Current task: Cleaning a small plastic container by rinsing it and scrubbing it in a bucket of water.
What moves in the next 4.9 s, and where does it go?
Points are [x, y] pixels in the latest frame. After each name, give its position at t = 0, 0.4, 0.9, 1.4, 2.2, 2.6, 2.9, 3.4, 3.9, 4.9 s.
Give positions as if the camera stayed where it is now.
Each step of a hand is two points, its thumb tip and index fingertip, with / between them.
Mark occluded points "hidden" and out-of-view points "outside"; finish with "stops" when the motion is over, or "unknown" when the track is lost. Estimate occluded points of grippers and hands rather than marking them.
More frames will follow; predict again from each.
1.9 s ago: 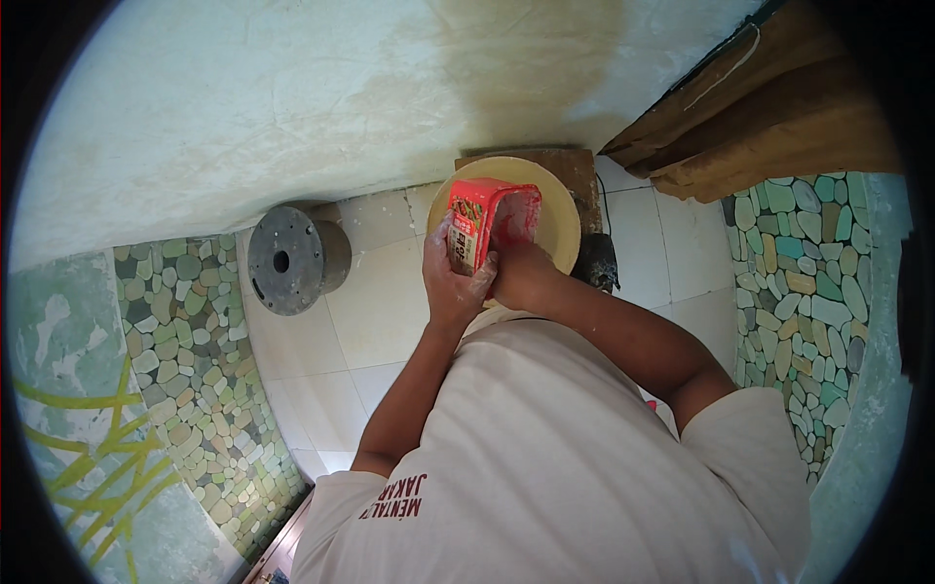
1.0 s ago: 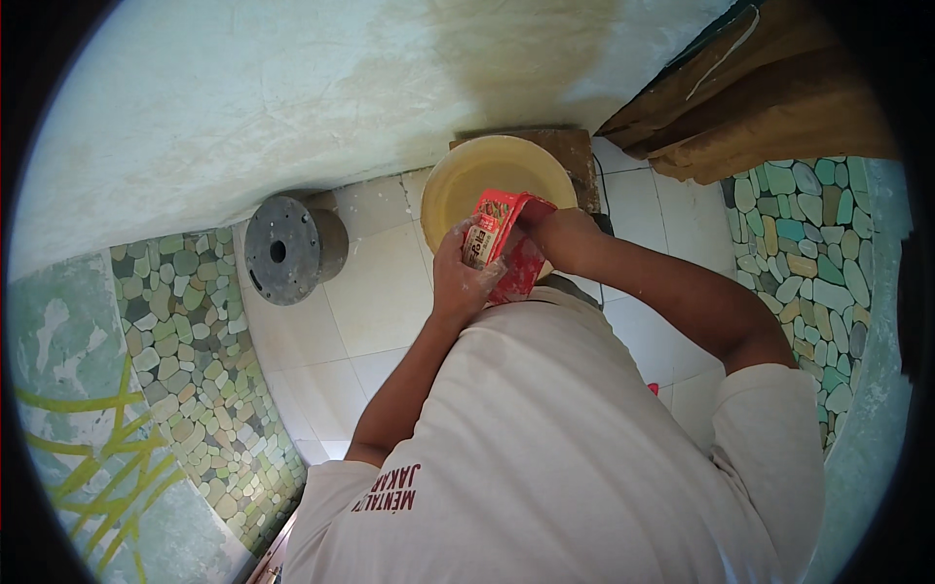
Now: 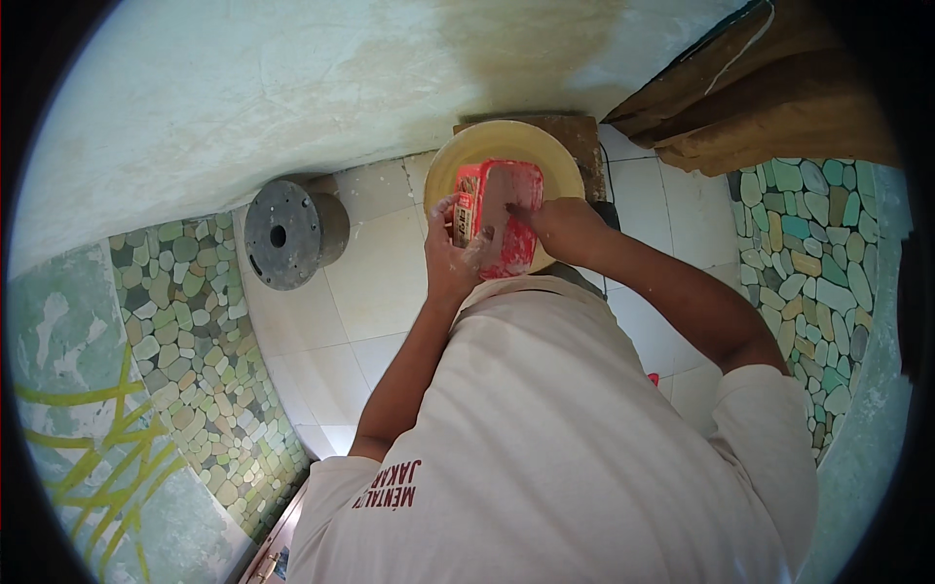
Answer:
red plastic container: [498, 216] [484, 196] [474, 186] [454, 179] [431, 178] [420, 182] [413, 183] [415, 188] [414, 199] [413, 201]
left hand: [492, 233]/[462, 199] [481, 215]/[440, 183] [465, 203]/[430, 175] [458, 206]/[408, 177] [439, 236]/[378, 194] [423, 237]/[367, 197] [419, 244]/[355, 204] [422, 252]/[355, 211] [420, 262]/[357, 218] [423, 269]/[357, 219]
right hand: [537, 230]/[517, 217] [527, 255]/[511, 237] [520, 245]/[510, 233] [506, 251]/[488, 212] [440, 257]/[428, 243] [442, 265]/[416, 251] [428, 255]/[396, 244] [424, 261]/[398, 256] [454, 260]/[424, 239] [442, 286]/[421, 263]

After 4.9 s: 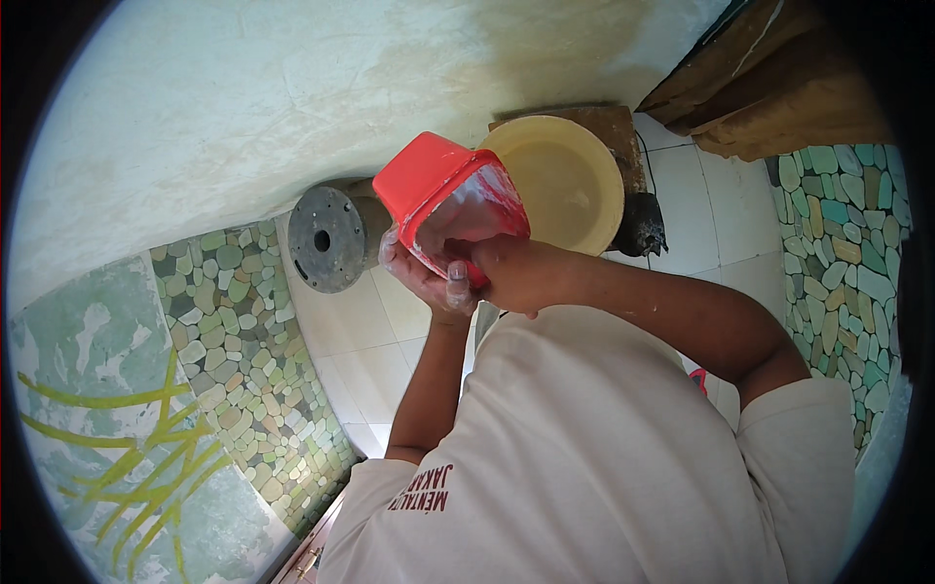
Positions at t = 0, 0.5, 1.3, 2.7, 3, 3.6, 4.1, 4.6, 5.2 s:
red plastic container: [450, 203] [446, 205] [442, 197] hidden hidden [405, 192] [467, 182] [517, 211] [527, 194]
right hand: [484, 286]/[463, 263] [487, 292]/[477, 279] [466, 276]/[460, 257] [461, 281]/[430, 252] [463, 279]/[422, 258] [480, 262]/[454, 260] [552, 184]/[553, 192] [562, 198]/[567, 202] [563, 202]/[571, 210]

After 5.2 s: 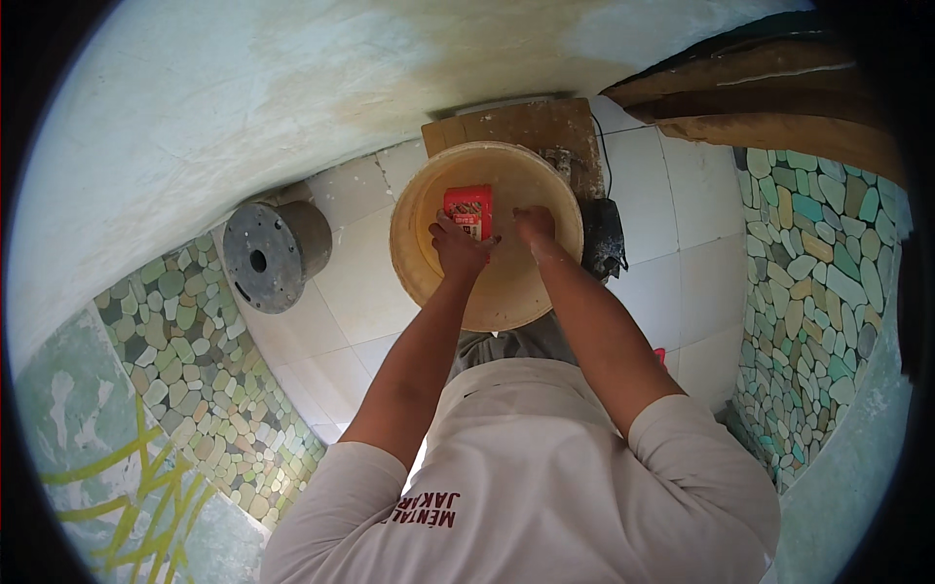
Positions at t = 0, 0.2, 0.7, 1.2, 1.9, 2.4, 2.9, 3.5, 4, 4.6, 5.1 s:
red plastic container: [469, 213] [478, 212] [466, 230] [478, 230] [490, 221] [478, 210] [475, 210] [461, 217] [461, 218] [477, 206] [449, 259]
left hand: [497, 242]/[441, 210] [499, 243]/[448, 210] [463, 233]/[447, 224] [465, 245]/[458, 218] [473, 248]/[461, 214] [464, 238]/[448, 201] [457, 235]/[448, 200] [469, 230]/[429, 199] [482, 245]/[435, 205] [484, 248]/[447, 195] [434, 279]/[437, 258]
right hand: [511, 212]/[521, 219] [512, 215]/[523, 218] [502, 207]/[507, 214] [496, 210]/[501, 187] [464, 241]/[462, 222] [475, 261]/[473, 255] [483, 272]/[482, 264] [517, 221]/[516, 226] [518, 224]/[524, 222] [526, 218]/[524, 218] [511, 205]/[514, 210]

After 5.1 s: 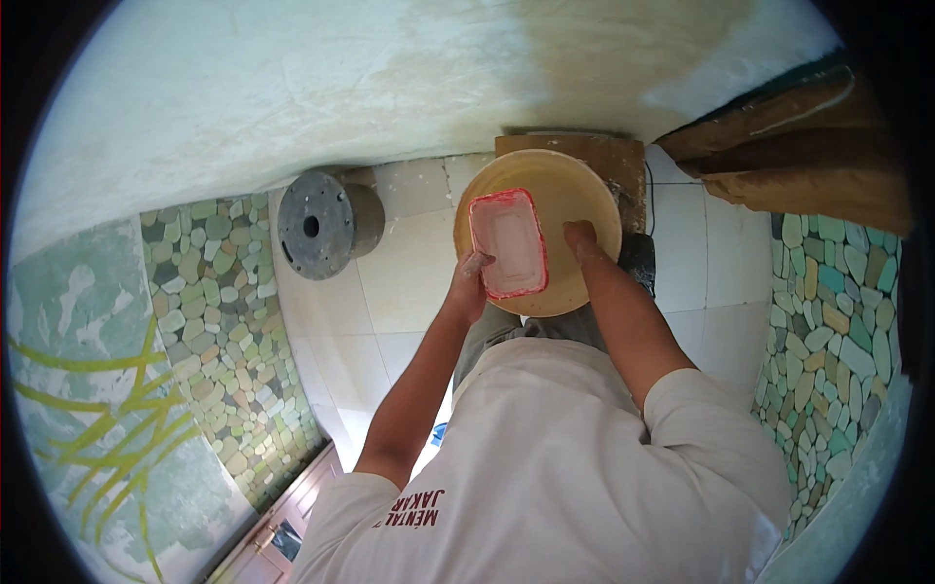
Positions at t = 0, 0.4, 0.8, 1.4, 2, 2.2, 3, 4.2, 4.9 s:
red plastic container: [508, 244] [510, 255] [535, 234] [535, 231] [517, 251] [528, 244] [540, 223] [555, 236] [569, 228]
left hand: [491, 256]/[497, 241] [487, 267]/[495, 245] [518, 241]/[507, 226] [523, 232]/[515, 229] [501, 250]/[505, 253] [510, 242]/[515, 247] [526, 226]/[526, 225] [495, 217]/[493, 215] [494, 219]/[495, 217]
right hand: [568, 225]/[569, 231] [576, 213]/[568, 218] [555, 191]/[551, 202] [582, 197]/[581, 204] [564, 208]/[555, 208] [562, 183]/[550, 193] [553, 231]/[550, 220] [573, 244]/[568, 225] [580, 238]/[572, 219]

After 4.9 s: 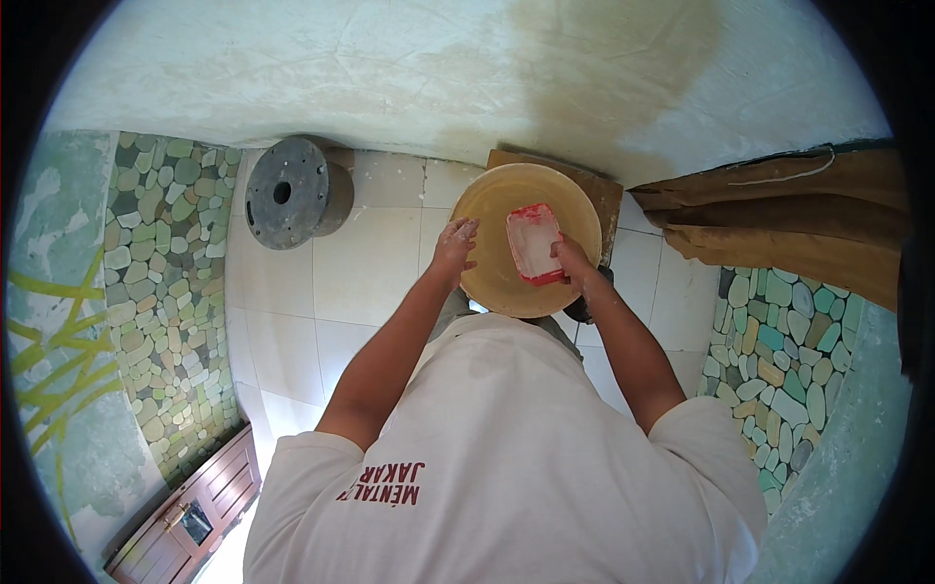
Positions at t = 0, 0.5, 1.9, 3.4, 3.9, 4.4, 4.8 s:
red plastic container: [538, 244] [520, 252] [543, 214] [533, 257] [521, 231] [535, 220] [543, 213]
left hand: [475, 220]/[473, 221] [477, 227]/[473, 227] [480, 224]/[471, 223] [494, 223]/[514, 219] [492, 222]/[486, 200] [510, 221]/[491, 190] [527, 227]/[502, 177]
right hand: [548, 254]/[541, 237] [542, 257]/[532, 240] [555, 239]/[536, 205] [554, 254]/[547, 218] [563, 264]/[568, 230] [555, 262]/[560, 220] [550, 249]/[549, 223]

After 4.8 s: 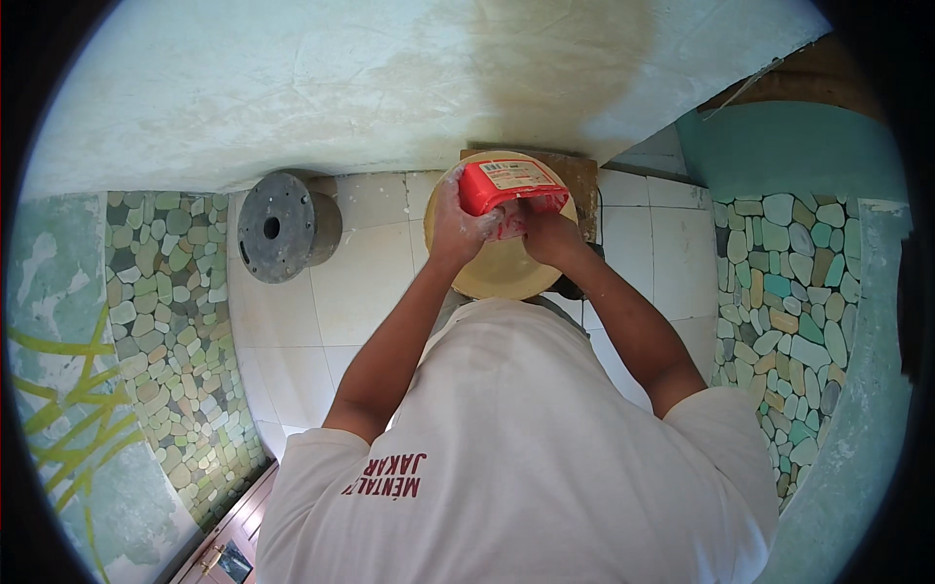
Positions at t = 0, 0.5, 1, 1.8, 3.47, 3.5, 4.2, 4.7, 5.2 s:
red plastic container: [511, 194] [496, 196] [488, 200] [491, 202] [498, 192] [497, 192] [501, 189] [497, 193] [486, 194]
left hand: [498, 210]/[466, 169] [475, 211]/[449, 174] [462, 213]/[441, 180] [458, 213]/[442, 181] [465, 210]/[444, 178] [465, 211]/[444, 179] [469, 207]/[442, 170] [466, 212]/[441, 175] [452, 210]/[433, 181]
right hand: [529, 231]/[524, 206] [518, 231]/[506, 204] [511, 234]/[498, 212] [499, 245]/[480, 223] [489, 237]/[490, 231] [489, 238]/[489, 231] [506, 237]/[505, 213] [504, 237]/[504, 228] [506, 248]/[510, 239]

